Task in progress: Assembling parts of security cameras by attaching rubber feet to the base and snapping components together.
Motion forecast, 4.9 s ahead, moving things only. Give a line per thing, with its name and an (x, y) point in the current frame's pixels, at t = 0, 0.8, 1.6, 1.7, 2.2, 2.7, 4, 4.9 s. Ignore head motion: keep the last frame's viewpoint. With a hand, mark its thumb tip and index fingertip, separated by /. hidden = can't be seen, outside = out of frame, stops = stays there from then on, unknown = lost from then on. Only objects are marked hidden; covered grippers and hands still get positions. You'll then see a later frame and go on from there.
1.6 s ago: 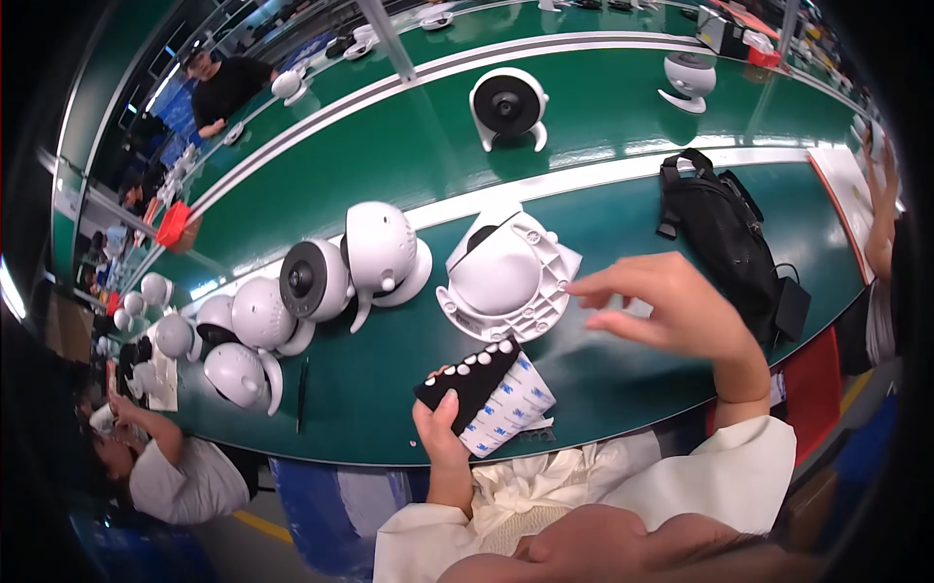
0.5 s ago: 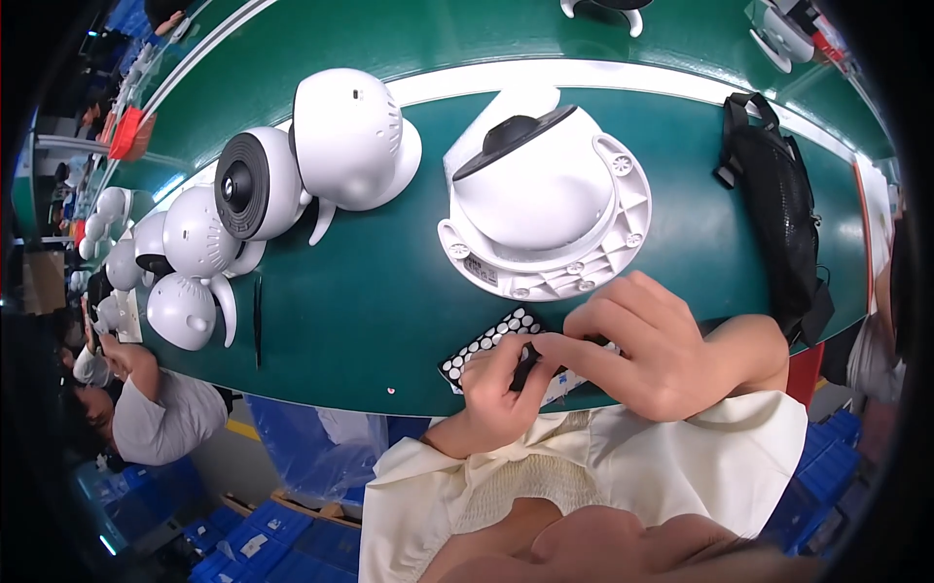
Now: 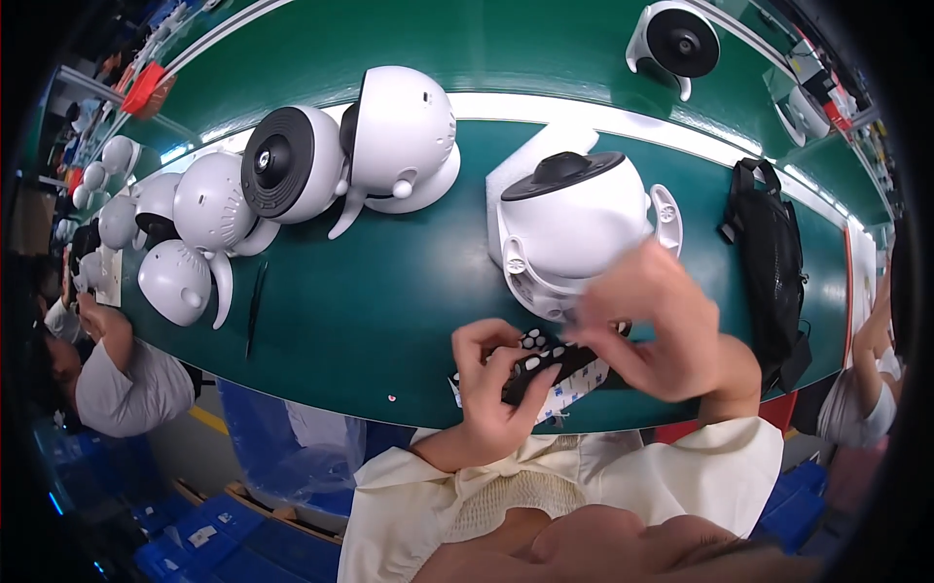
black sheet of adhesive rubber feet: (558, 361) (565, 383) (580, 365) (579, 365) (575, 367) (567, 366) (559, 378) (571, 375)
left hand: (548, 371)/(530, 358) (575, 386)/(566, 372) (562, 368)/(550, 349) (561, 368)/(549, 352) (556, 368)/(544, 353) (554, 373)/(524, 321) (570, 371)/(546, 362) (575, 371)/(548, 355)
right hand: (584, 334)/(590, 309) (555, 301)/(529, 273) (682, 219)/(680, 209) (683, 221)/(684, 213) (684, 254)/(679, 204) (657, 218)/(675, 190) (588, 378)/(571, 359) (609, 384)/(587, 363)

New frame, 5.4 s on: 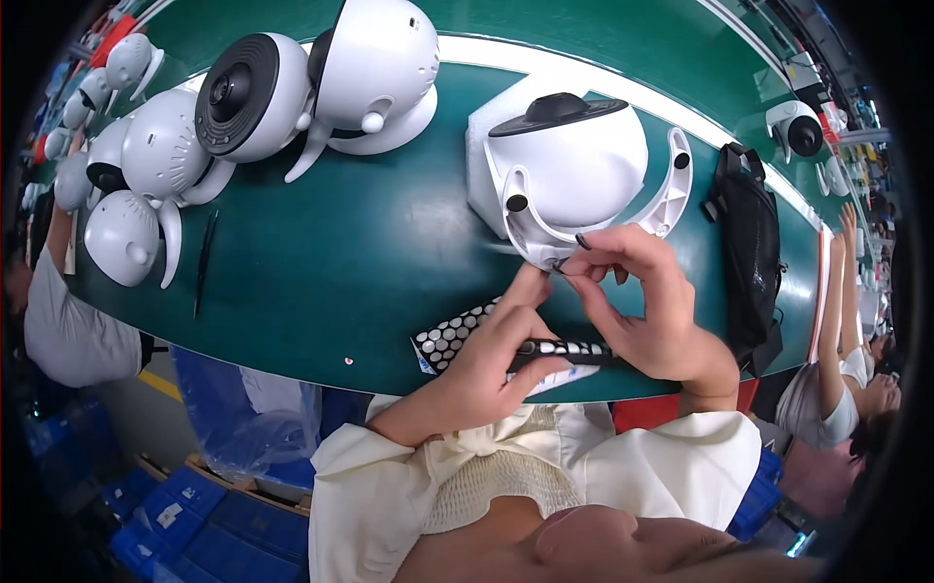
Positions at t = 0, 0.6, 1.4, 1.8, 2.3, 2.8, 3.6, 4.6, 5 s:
black sheet of adhesive rubber feet: (559, 354) (570, 363) (565, 360) (576, 353) (590, 334) (584, 330) (584, 333) (569, 334) (563, 329)
round black rubber foot: (582, 242) (576, 241) (619, 244) (638, 245) (619, 236) (614, 234) (621, 237) (616, 222) (616, 222)
left hand: (566, 368)/(551, 342) (567, 375)/(558, 354) (563, 371)/(546, 354) (567, 359)/(553, 343) (575, 332)/(559, 316) (574, 326)/(554, 322) (558, 323)/(559, 312) (534, 331)/(524, 323) (554, 340)/(540, 277)
right hand: (581, 282)/(593, 236) (581, 269)/(589, 234) (585, 267)/(606, 276) (653, 254)/(653, 235) (633, 247)/(635, 228) (631, 254)/(629, 229) (629, 248)/(623, 232) (638, 229)/(634, 205) (712, 246)/(703, 190)

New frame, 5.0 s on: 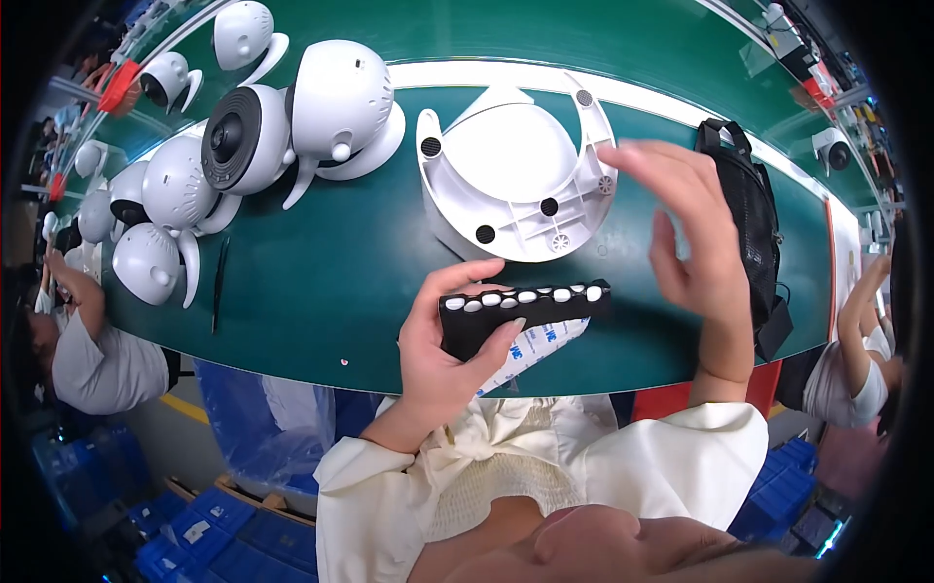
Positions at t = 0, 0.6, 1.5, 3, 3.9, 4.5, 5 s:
black sheet of adhesive rubber feet: (521, 316) (525, 325) (520, 315) (539, 341) (548, 340) (545, 340) (553, 346)
round black rubber foot: hidden hidden hidden (553, 274) (551, 241) stops
round black rubber foot: hidden hidden hidden (575, 229) (566, 187) (549, 257) (612, 183)
left hand: (515, 328)/(492, 269) (515, 328)/(497, 309) (505, 310)/(487, 302) (534, 346)/(533, 325) (541, 355)/(538, 332) (535, 352)/(531, 333) (543, 357)/(542, 337)
right hand: (663, 216)/(620, 156) (574, 303)/(575, 279) (578, 320)/(568, 303) (574, 281)/(576, 231) (573, 235)/(580, 182) (570, 262)/(570, 251) (627, 183)/(624, 171)

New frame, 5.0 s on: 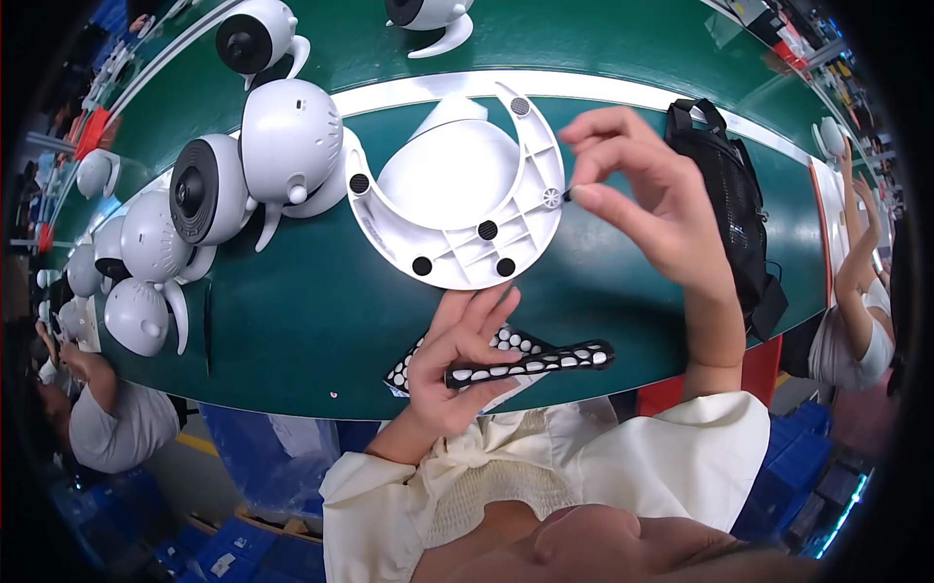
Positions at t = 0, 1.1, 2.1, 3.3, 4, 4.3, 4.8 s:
white dome camera with crescent base: (455, 192) (462, 193) (703, 8) (795, 94) stops
white dome camera with crescent base: (430, 15) (430, 15) (430, 15) outside outside (517, 215) (520, 241)
black sheet of adhesive rubber feet: (525, 366) (525, 364) (538, 371) (540, 372) (506, 336) (523, 347) (524, 343)
left hand: (518, 378)/(512, 359) (512, 374)/(510, 356) (537, 385)/(537, 371) (538, 387)/(539, 370) (499, 333)/(486, 319) (514, 360)/(511, 332) (518, 359)/(515, 331)
right hand: (583, 193)/(580, 180) (566, 230)/(567, 210) (668, 5)/(684, 14) (596, 5)/(654, 0) outside (571, 138)/(506, 169) outside

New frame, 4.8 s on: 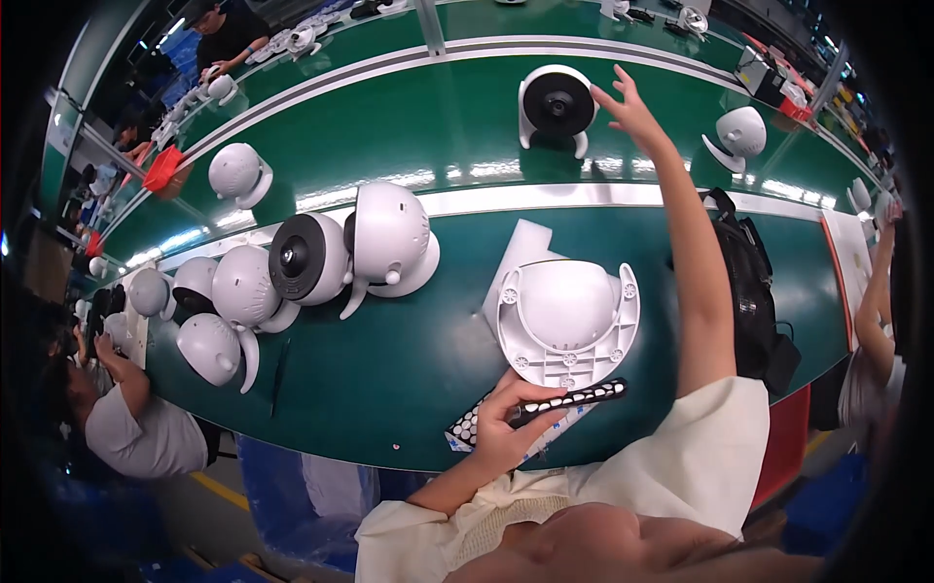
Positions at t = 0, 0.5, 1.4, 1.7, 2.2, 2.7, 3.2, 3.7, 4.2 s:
white dome camera with crescent base: (556, 106) (583, 89) (726, 177) stops
black sheet of adhesive rubber feet: (566, 402) (563, 405) (526, 406) (517, 432) (522, 438) (533, 415) (563, 408) (556, 408) (554, 410)
round black rubber foot: hidden hidden hidden hidden hidden hidden (516, 260) (579, 270) (635, 279)
left hand: (561, 417)/(560, 392) (560, 416)/(559, 394) (513, 412)/(489, 388) (498, 430)/(478, 424) (525, 423)/(516, 414) (539, 407)/(517, 403) (568, 418)/(544, 401) (565, 419)/(541, 400) (553, 414)/(534, 395)
right hand: (593, 88)/(619, 72) (625, 77)/(599, 84) (704, 139)/(684, 113) (537, 440)/(536, 413) (539, 440)/(512, 423) (537, 422)/(537, 410) (531, 295)/(523, 259) (531, 327)/(491, 300) (653, 280)/(652, 271)

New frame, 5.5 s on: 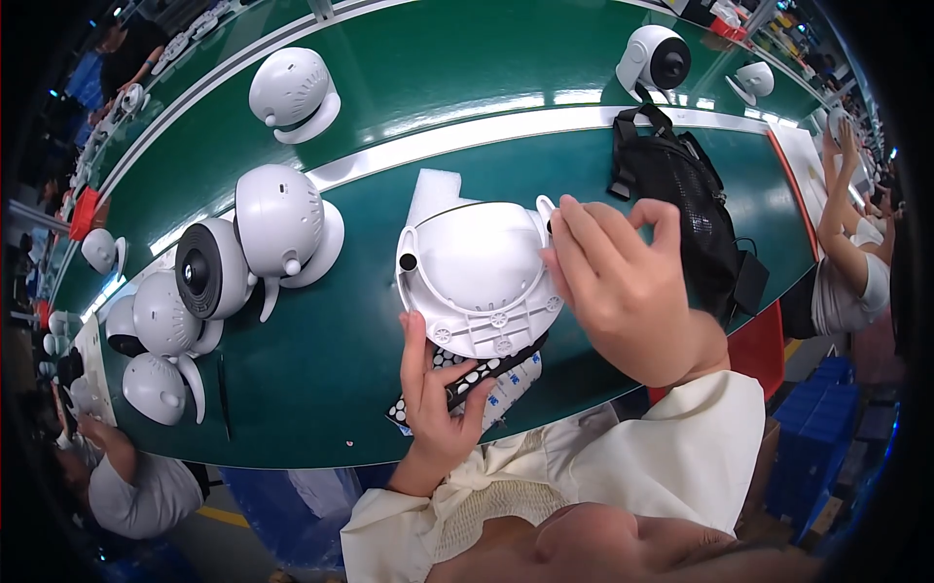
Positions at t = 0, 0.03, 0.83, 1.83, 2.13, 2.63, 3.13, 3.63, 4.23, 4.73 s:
black sheet of adhesive rubber feet: (493, 377) (493, 377) (473, 398) (458, 393) (465, 393) (460, 387) (455, 387) (498, 382) (487, 387) (497, 384)
round black rubber foot: hidden hidden hidden hidden hidden hidden (494, 353) (438, 256) (433, 296) (466, 298)
left hand: (491, 375)/(468, 366) (491, 375)/(468, 366) (483, 393)/(448, 363) (452, 385)/(448, 381) (464, 390)/(447, 381) (459, 383)/(451, 376) (452, 381)/(444, 377) (502, 385)/(487, 365) (499, 395)/(486, 373) (501, 395)/(489, 374)
right hand: (568, 259)/(569, 228) (564, 263)/(567, 230) (501, 392)/(504, 372) (508, 374)/(487, 366) (522, 379)/(488, 362) (492, 386)/(471, 348) (507, 374)/(470, 359) (480, 331)/(442, 252) (471, 323)/(432, 288) (510, 350)/(483, 308)

